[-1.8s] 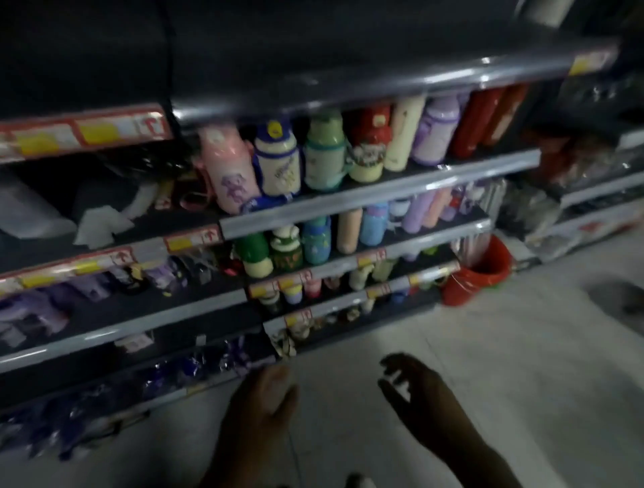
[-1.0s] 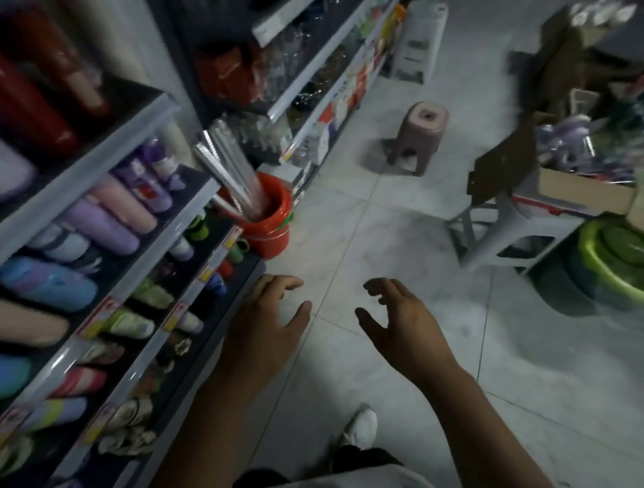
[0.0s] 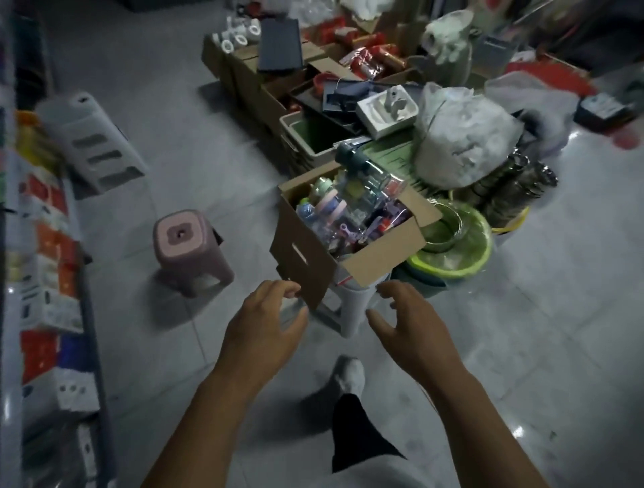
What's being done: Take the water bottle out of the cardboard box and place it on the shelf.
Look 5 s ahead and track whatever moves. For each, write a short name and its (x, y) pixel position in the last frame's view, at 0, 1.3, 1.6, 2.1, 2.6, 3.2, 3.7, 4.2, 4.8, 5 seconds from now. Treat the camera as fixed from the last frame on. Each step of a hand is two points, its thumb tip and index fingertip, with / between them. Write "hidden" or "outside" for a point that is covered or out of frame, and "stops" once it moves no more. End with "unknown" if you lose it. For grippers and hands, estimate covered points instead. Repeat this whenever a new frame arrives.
blue bottle in plastic wrap: (313, 220) (313, 201) (315, 203) (317, 204) (316, 195) (316, 202) (319, 201) (326, 198) (316, 176) (308, 157)
clear cup with pink lid and blue infuser: (336, 213) (333, 211) (341, 206) (346, 192) (349, 200) (350, 200) (359, 204) (364, 196) (355, 186) (352, 175)
left hand: (306, 308)/(301, 288) (322, 202)/(300, 205) (324, 203)/(299, 209) (331, 215)/(296, 211) (331, 212)/(327, 206) (328, 220)/(317, 208) (328, 217)/(318, 220) (317, 207)/(316, 212) (304, 186)/(312, 194) (298, 164)/(314, 171)
right hand: (367, 309)/(375, 287) (328, 221)/(343, 202) (334, 215)/(349, 200) (335, 191)/(353, 191) (338, 204)/(355, 195) (338, 200)/(356, 199) (347, 205)/(364, 200) (354, 193)/(366, 193) (351, 178)/(351, 185) (351, 168)/(349, 173)

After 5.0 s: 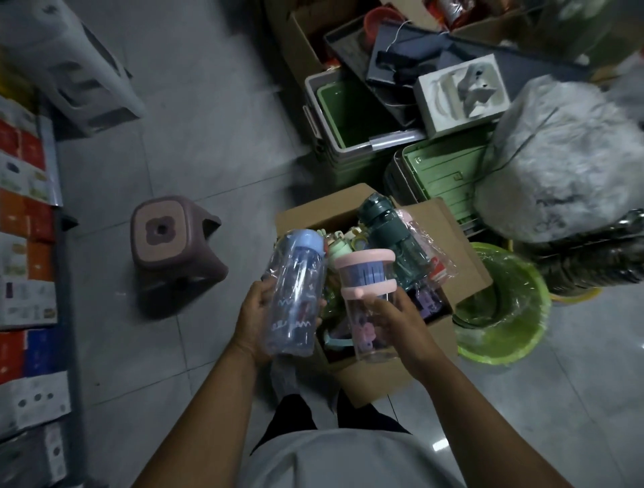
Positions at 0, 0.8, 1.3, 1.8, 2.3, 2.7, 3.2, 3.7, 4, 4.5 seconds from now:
blue bottle in plastic wrap: (296, 293) (220, 438) hidden hidden hidden hidden hidden hidden hidden hidden
clear cup with pink lid and blue infuser: (370, 303) (355, 370) hidden hidden hidden hidden hidden hidden hidden hidden
left hand: (284, 277)/(311, 283) (256, 395)/(221, 363) outside unknown
right hand: (369, 301)/(369, 286) (342, 345)/(330, 316) outside unknown

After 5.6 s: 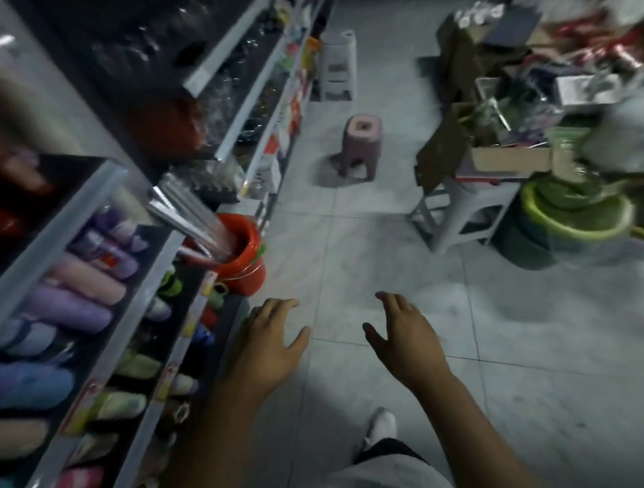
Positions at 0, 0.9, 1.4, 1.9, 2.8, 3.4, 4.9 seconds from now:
dark green bottle: hidden (529, 100) (529, 100) (529, 100) (524, 93) (507, 76) (401, 340)
wrapped pink bottle with green button: hidden hidden (543, 116) (543, 116) (538, 110) (554, 66) (363, 238)
left hand: (307, 328)/(297, 305) (486, 104)/(483, 96) (514, 79)/(508, 76) (532, 65)/(527, 66) (540, 83)/(517, 92) (520, 68)/(508, 72) (409, 309)/(391, 332)
right hand: (364, 321)/(377, 290) (515, 115)/(530, 109) (548, 75)/(557, 70) (557, 81)/(568, 81) (540, 109)/(550, 108) (547, 62)/(557, 68) (381, 255)/(365, 246)

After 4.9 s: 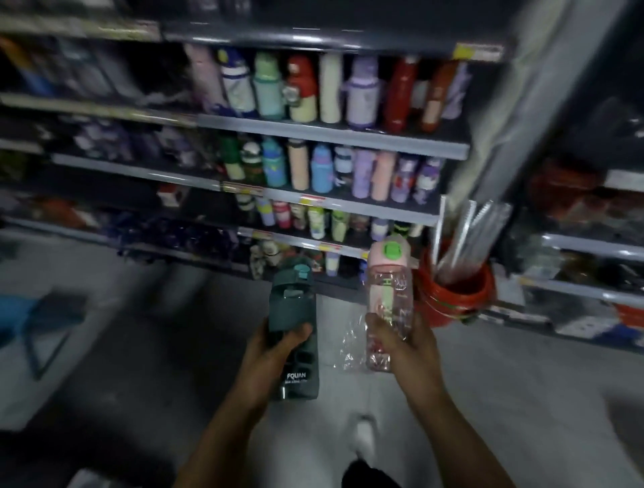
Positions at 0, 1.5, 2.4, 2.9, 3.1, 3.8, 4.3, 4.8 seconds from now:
dark green bottle: (293, 330) outside outside outside outside outside stops
wrapped pink bottle with green button: (388, 303) outside outside outside outside outside stops
left hand: (313, 333)/(302, 325) outside outside outside outside (220, 94)/(227, 84) (293, 230)/(312, 218) (479, 451)/(523, 445)
right hand: (369, 318)/(383, 310) outside outside outside outside (238, 104)/(250, 94) (315, 258)/(348, 259) outside

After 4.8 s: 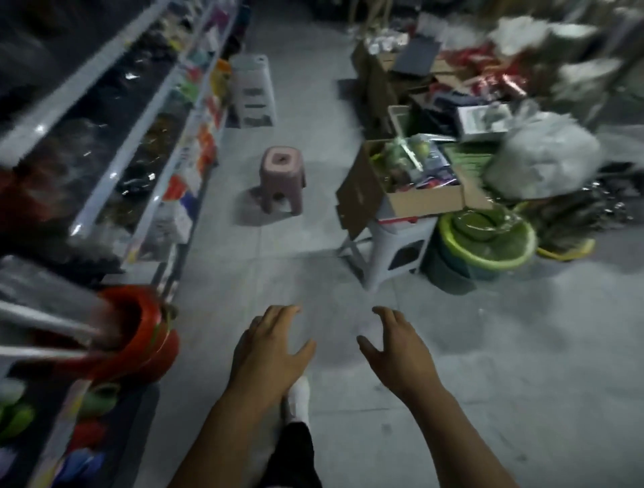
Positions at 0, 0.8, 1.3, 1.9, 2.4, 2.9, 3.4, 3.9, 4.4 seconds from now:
clear bottle with mint green lid: hidden hidden (413, 119) (405, 148) (395, 133) (379, 103) (303, 133) outside hidden
clear bottle with blue lid and yellow ears: hidden hidden (429, 119) (422, 140) (430, 121) (410, 90) (328, 104) outside hidden
left hand: (317, 335)/(303, 299) (408, 141)/(401, 131) (411, 124)/(403, 126) (417, 142)/(400, 155) (396, 129)/(392, 141) (388, 103)/(373, 117) (305, 142)/(286, 146) outside unknown
right hand: (359, 333)/(374, 304) (436, 149)/(448, 142) (430, 129)/(439, 127) (412, 148)/(431, 147) (422, 127)/(431, 130) (403, 93)/(404, 97) (320, 124)/(322, 116) outside unknown

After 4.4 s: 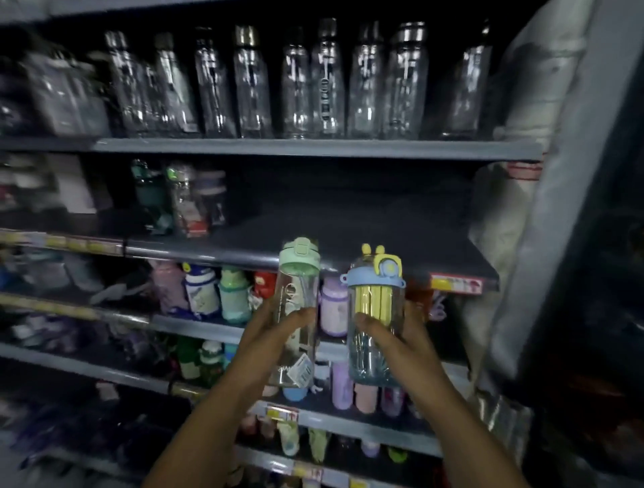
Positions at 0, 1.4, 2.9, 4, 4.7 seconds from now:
clear bottle with mint green lid: (297, 312) (233, 193) (220, 188) hidden hidden
clear bottle with blue lid and yellow ears: (375, 317) (251, 192) (241, 193) hidden hidden
left hand: (314, 310)/(300, 290) (249, 211)/(239, 193) (276, 253)/(285, 236) unknown
right hand: (361, 317)/(374, 296) (259, 219)/(276, 204) (293, 267)/(303, 247) unknown

